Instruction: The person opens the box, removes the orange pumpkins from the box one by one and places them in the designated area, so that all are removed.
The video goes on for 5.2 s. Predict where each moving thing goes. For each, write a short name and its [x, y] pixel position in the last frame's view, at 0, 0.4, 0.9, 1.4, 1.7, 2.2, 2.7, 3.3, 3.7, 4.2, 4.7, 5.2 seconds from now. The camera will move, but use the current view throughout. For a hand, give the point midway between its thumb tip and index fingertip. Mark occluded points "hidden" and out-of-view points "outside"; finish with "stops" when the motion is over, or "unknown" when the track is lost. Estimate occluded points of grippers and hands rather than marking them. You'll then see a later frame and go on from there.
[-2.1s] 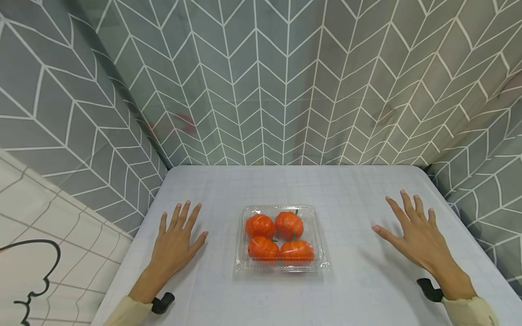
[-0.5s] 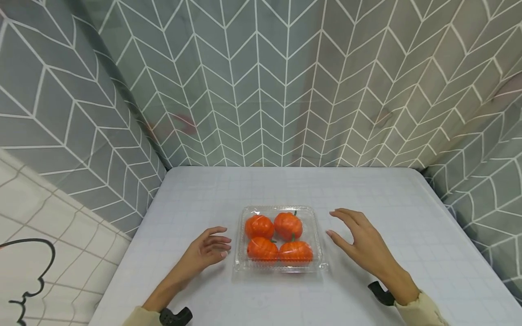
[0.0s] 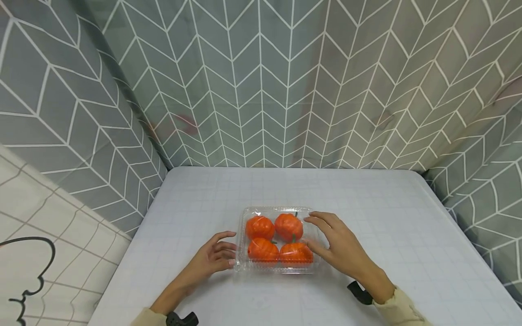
right hand: [303, 233] [285, 243] [266, 259] [262, 260] [262, 256] [262, 253] [262, 252] [263, 250] [263, 250] [265, 251] [276, 250] [283, 250]

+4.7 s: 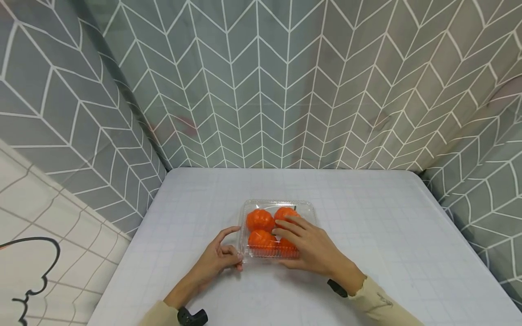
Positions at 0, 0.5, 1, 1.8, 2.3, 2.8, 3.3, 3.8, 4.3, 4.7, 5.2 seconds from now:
right hand: [275, 250] [282, 250] [291, 250] [298, 249] [298, 245] [300, 240] [304, 238] [309, 231] [320, 217] [325, 210] [321, 197]

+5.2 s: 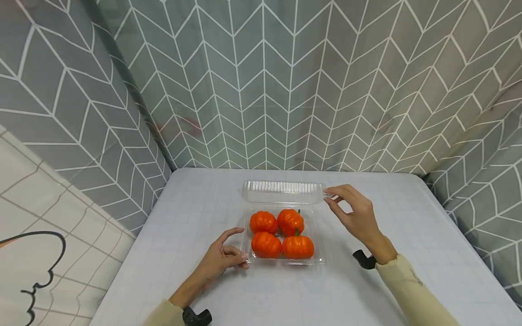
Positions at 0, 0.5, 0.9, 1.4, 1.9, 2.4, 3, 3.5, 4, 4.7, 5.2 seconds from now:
right hand: [324, 198] [323, 181] [320, 174] [315, 177] [312, 187] [310, 193] [309, 196] [309, 197] [309, 195] [303, 204] [301, 215]

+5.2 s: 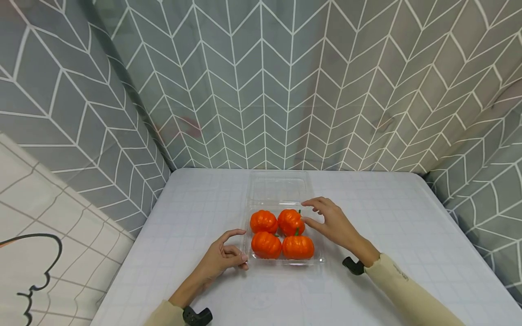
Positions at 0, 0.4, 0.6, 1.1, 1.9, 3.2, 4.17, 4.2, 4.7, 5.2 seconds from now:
small orange pumpkin: [299, 247] [299, 247] [299, 247] [298, 248] [300, 246] [310, 233] [318, 222] [318, 222] [323, 217] [328, 212]
right hand: [301, 215] [299, 226] [298, 231] [295, 246] [291, 245] [303, 236] [312, 225] [312, 225] [318, 219] [323, 214]

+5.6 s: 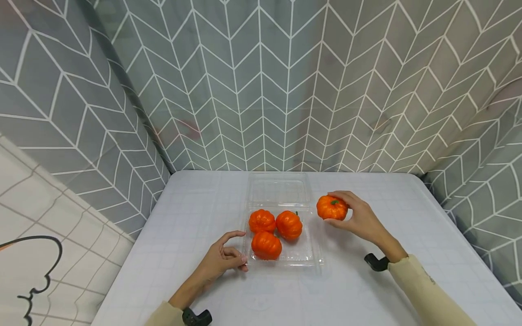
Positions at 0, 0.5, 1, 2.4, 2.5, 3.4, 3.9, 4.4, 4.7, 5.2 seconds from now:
small orange pumpkin: [332, 208] [338, 205] [341, 204] [347, 205] stops
right hand: [327, 210] [334, 206] [337, 204] [343, 205] [343, 205] [340, 199] [333, 199] [321, 204] [313, 208] [302, 213]

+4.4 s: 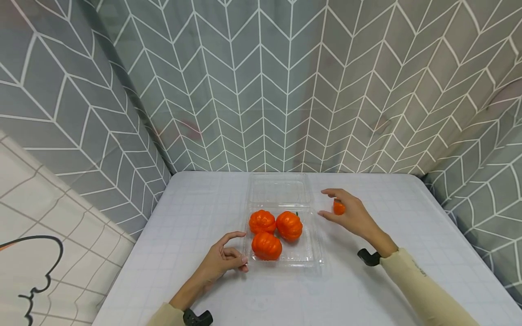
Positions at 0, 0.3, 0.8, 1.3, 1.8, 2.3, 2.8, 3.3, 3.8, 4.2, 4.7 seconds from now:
small orange pumpkin: [289, 225] [289, 225] [289, 225] [289, 225] [288, 227] [289, 227] [288, 227] [288, 229] [288, 222] [290, 218] [295, 216]
right hand: [321, 204] [313, 208] [302, 213] [295, 220] [289, 227] [285, 226] [287, 224] [287, 225] [284, 222] [285, 219] [290, 217]

